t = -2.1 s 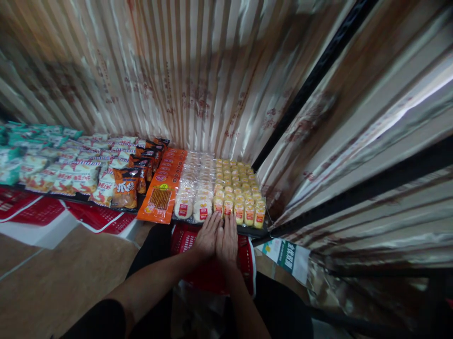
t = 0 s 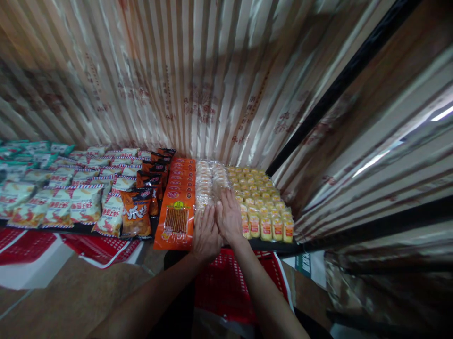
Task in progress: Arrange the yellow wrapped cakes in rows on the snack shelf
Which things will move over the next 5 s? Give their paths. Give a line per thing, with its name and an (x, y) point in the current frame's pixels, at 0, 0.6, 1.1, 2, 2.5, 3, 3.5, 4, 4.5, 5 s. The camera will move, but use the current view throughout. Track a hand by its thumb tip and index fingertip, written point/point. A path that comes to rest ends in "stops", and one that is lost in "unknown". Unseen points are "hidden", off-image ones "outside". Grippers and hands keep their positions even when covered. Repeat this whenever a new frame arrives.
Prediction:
white snack bag with striped edges: (110, 217) (110, 217) (110, 217) (110, 217) (110, 217) (110, 217) (110, 217) (111, 206) (111, 207) (114, 203)
left hand: (221, 232)/(221, 212) (245, 258)/(248, 240) (246, 256)/(249, 240) (239, 260)/(241, 241) (226, 253)/(228, 232) (163, 231)/(166, 211) (130, 226)/(134, 207) (90, 237)/(97, 217) (89, 232)/(99, 216) (94, 228)/(106, 213)
right hand: (220, 204)/(221, 191) (257, 245)/(263, 231) (261, 242)/(268, 229) (243, 249)/(249, 230) (225, 243)/(230, 224) (161, 221)/(170, 204) (126, 224)/(139, 205) (90, 233)/(107, 221) (88, 230)/(109, 221) (96, 225)/(116, 218)

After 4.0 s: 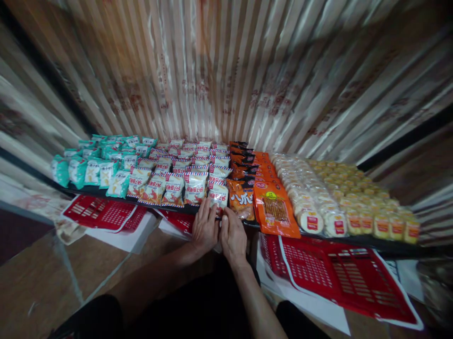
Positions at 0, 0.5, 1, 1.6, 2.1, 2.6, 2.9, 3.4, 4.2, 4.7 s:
left hand: (216, 221)/(217, 205) (210, 217)/(213, 204) (212, 214)/(215, 201) (204, 215)/(211, 204) (190, 208)/(195, 190) (198, 198)/(192, 180) (203, 196)/(194, 177) (202, 199)/(196, 180) (200, 200)/(198, 184) (200, 200)/(200, 185)
right hand: (225, 218)/(225, 209) (219, 215)/(220, 209) (220, 211)/(222, 206) (213, 211)/(221, 202) (212, 213)/(219, 201) (211, 215)/(218, 203) (212, 214)/(217, 202) (212, 212)/(217, 201) (213, 212)/(219, 200) (213, 214)/(215, 201)

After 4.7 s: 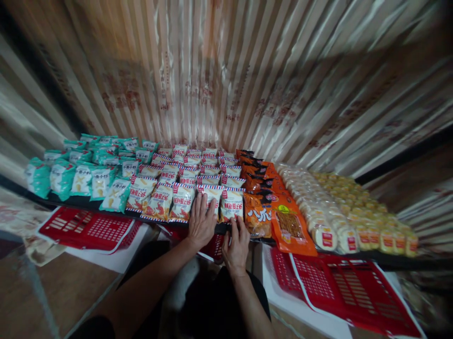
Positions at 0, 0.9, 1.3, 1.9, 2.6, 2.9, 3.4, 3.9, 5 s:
left hand: (213, 216)/(215, 200) (215, 223)/(218, 206) (225, 238)/(232, 221) (259, 243)/(265, 224) (258, 236)/(265, 217) (259, 233)/(266, 213) (259, 233)/(270, 213) (259, 232)/(269, 215) (239, 229)/(243, 212)
right hand: (229, 233)/(232, 217) (227, 227)/(230, 211) (252, 232)/(260, 216) (275, 222)/(276, 210) (282, 211)/(280, 199) (280, 199)/(274, 189) (287, 189)/(278, 182) (282, 175)/(266, 170) (281, 203)/(265, 189)

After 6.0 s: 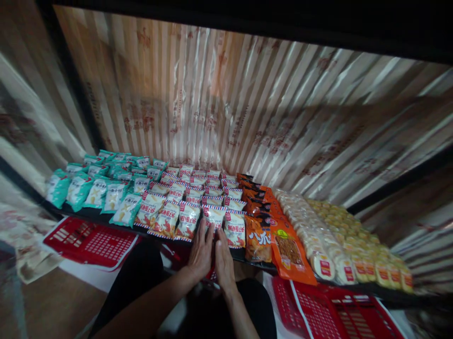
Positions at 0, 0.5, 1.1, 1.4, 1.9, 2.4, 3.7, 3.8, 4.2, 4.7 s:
left hand: (210, 241)/(212, 224) (207, 240)/(211, 224) (210, 241)/(216, 224) (209, 239)/(216, 223) (211, 239)/(216, 223) (213, 235)/(216, 221) (215, 234)/(219, 218) stops
right hand: (218, 243)/(219, 230) (211, 243)/(214, 231) (223, 249)/(227, 234) stops

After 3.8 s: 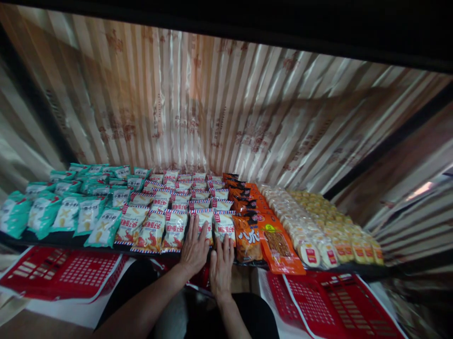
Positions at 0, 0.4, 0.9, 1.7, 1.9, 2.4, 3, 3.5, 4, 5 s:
left hand: (204, 240)/(207, 222) (200, 240)/(206, 222) (203, 241)/(208, 224) (202, 243)/(206, 226) (198, 249)/(200, 231) (188, 256)/(193, 238) (174, 257)/(182, 237) (177, 252)/(186, 234) (178, 251)/(185, 234) (178, 265)/(181, 244)
right hand: (213, 254)/(218, 237) (213, 253)/(219, 237) (212, 253)/(218, 237) (208, 256)/(214, 239) (202, 253)/(207, 236) (194, 241)/(195, 224) (191, 230)/(195, 215) (191, 234)/(195, 219) (191, 232)/(195, 218) (186, 241)/(186, 227)

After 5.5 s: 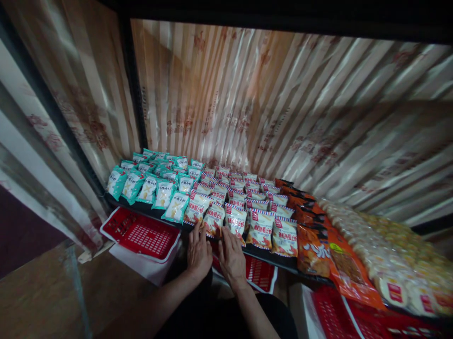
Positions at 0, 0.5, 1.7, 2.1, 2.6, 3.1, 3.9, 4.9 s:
white snack bag with striped edges: (213, 219) (213, 219) (215, 213) stops
left hand: (204, 243)/(206, 226) (202, 235)/(203, 224) (207, 236)/(212, 224) (209, 235)/(212, 221) (211, 236)/(215, 221) (211, 237)/(219, 220) (214, 239)/(223, 226) (215, 238)/(222, 228)
right hand: (221, 243)/(223, 227) (219, 232)/(221, 222) (218, 226)/(221, 217) (220, 226)/(222, 217) (225, 230)/(226, 218) (232, 235)/(234, 224) (236, 237)/(235, 228) (244, 237)/(238, 225)

